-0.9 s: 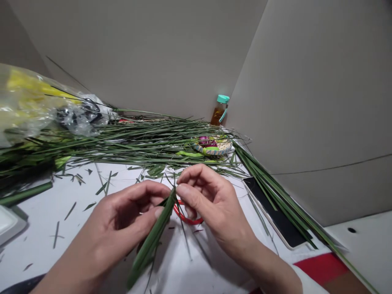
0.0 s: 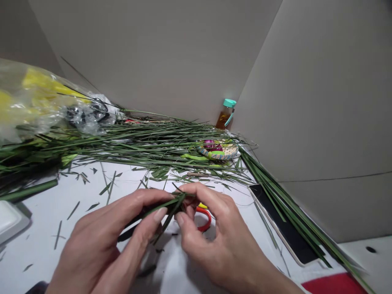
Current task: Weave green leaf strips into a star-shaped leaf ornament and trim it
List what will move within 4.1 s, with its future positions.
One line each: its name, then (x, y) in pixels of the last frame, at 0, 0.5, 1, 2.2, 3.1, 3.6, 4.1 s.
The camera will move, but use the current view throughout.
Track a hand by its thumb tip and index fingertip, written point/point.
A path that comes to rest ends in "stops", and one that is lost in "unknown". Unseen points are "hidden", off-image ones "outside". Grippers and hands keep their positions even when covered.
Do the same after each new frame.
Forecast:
woven green leaf ornament: (170, 207) (170, 206) (170, 207) (170, 210) (170, 216) (171, 209) (171, 211)
left hand: (159, 217)/(165, 200) (163, 200)/(165, 199) (166, 196)/(167, 206) (168, 200)/(161, 220) (166, 205)/(160, 224) (174, 194)/(159, 222) (173, 201)/(166, 209)
right hand: (182, 214)/(171, 205) (176, 206)/(175, 224) (176, 201)/(179, 213) (170, 204)/(179, 216) (169, 218)/(180, 216) (174, 208)/(179, 210) (170, 207)/(177, 207)

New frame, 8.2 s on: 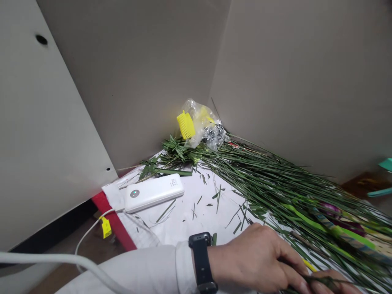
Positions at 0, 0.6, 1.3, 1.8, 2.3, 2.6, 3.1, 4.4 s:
woven green leaf ornament: (322, 283) hidden hidden outside (339, 289) (344, 278) (341, 280) (329, 278)

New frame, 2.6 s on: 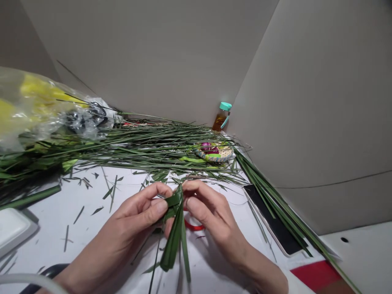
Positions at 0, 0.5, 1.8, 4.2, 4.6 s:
woven green leaf ornament: (176, 207) (177, 209) (174, 213) (177, 237) (177, 233)
left hand: (182, 194)/(181, 194) (172, 194)/(171, 200) (176, 201)/(171, 210) unknown
right hand: (185, 200)/(179, 199) (181, 210)/(189, 212) (180, 207)/(183, 205) (169, 243)/(183, 236) (177, 240)/(183, 231)

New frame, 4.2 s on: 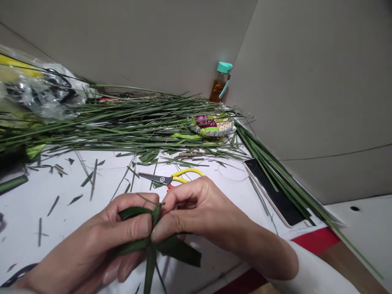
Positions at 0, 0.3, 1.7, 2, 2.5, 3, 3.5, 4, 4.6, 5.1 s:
woven green leaf ornament: (154, 233) (149, 234) (156, 190) (145, 184) hidden hidden hidden hidden hidden hidden
right hand: (140, 245)/(165, 228) (142, 248)/(161, 227) (166, 185)/(173, 187) (194, 148)/(184, 170) unknown

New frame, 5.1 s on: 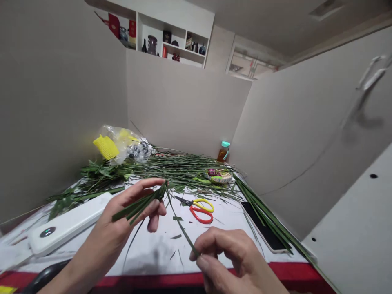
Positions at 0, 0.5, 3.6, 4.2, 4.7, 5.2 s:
woven green leaf ornament: (153, 198) (185, 182) (186, 202) (188, 189) (187, 194) (190, 192)
left hand: (163, 193)/(162, 178) (186, 179)/(186, 181) (188, 199)/(185, 200) (187, 189)/(185, 190) (187, 190)/(184, 194) (191, 188)/(190, 188)
right hand: (195, 259)/(191, 267) (200, 186)/(198, 192) (188, 208)/(191, 215) (196, 185)/(197, 200) (195, 195)/(188, 194) (195, 190)/(196, 195)

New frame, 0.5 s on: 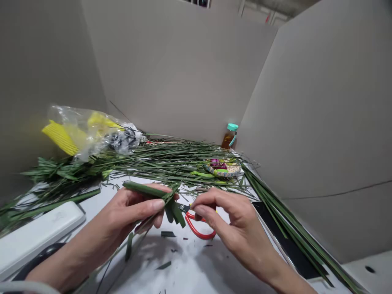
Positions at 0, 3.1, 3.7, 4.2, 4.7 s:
woven green leaf ornament: (166, 200) (175, 222) (176, 204) (175, 210) (180, 207)
left hand: (168, 197)/(171, 194) (178, 218)/(174, 215) (174, 206)/(173, 205) (175, 205)/(170, 211) (180, 204)/(181, 199)
right hand: (193, 208)/(190, 220) (177, 235)/(181, 249) (189, 198)/(190, 221) (188, 212)/(176, 211) (189, 202)/(189, 211)

